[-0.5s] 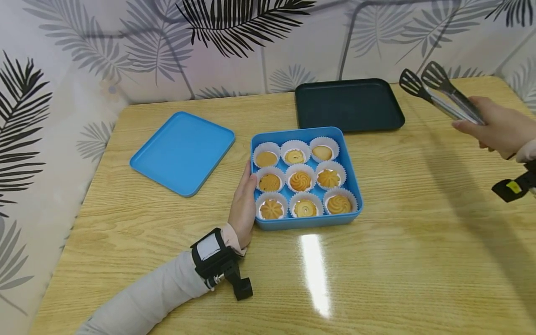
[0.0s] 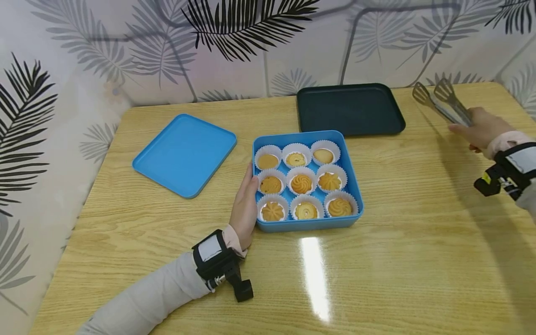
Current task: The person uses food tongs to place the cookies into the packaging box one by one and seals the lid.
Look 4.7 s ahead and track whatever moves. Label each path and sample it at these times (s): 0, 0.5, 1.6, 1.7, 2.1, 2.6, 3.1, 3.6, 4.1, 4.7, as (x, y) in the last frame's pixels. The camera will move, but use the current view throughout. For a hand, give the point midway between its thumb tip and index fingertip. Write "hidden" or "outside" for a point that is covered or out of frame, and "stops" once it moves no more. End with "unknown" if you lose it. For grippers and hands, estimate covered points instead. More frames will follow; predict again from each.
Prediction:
metal food tongs: (448, 107) hidden (454, 129) stops
blue square box lid: (185, 154) (185, 154) (185, 154) (185, 154) (185, 154) (185, 151) (179, 106) (201, 94) (265, 114) (290, 126)
left hand: (257, 168) (256, 168) (225, 151) (221, 153) (215, 163) (217, 162) (185, 130) (170, 102) (214, 122) (234, 126)

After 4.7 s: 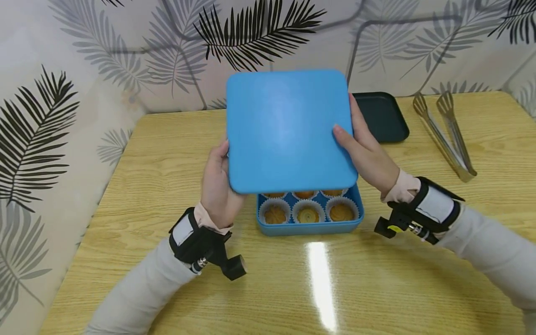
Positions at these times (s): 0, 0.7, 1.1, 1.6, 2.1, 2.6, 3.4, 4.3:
blue square box lid: (291, 131) (307, 163) (309, 175) stops
left hand: (239, 132) (259, 160) (263, 171) (264, 173) (265, 173) (265, 172) (265, 171) (263, 146)
right hand: (338, 111) (348, 140) (345, 154) (342, 156) (340, 157) (339, 157) (341, 156) (338, 139)

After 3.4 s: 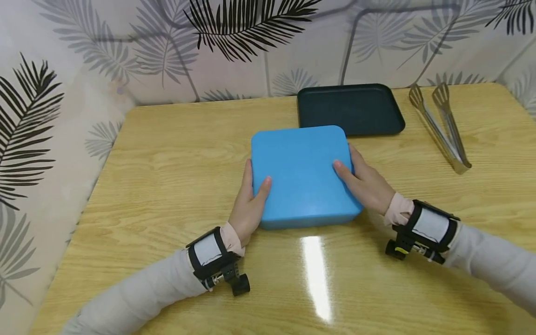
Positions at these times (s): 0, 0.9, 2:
left hand: (260, 166) (257, 140) (258, 157)
right hand: (337, 150) (334, 133) (337, 148)

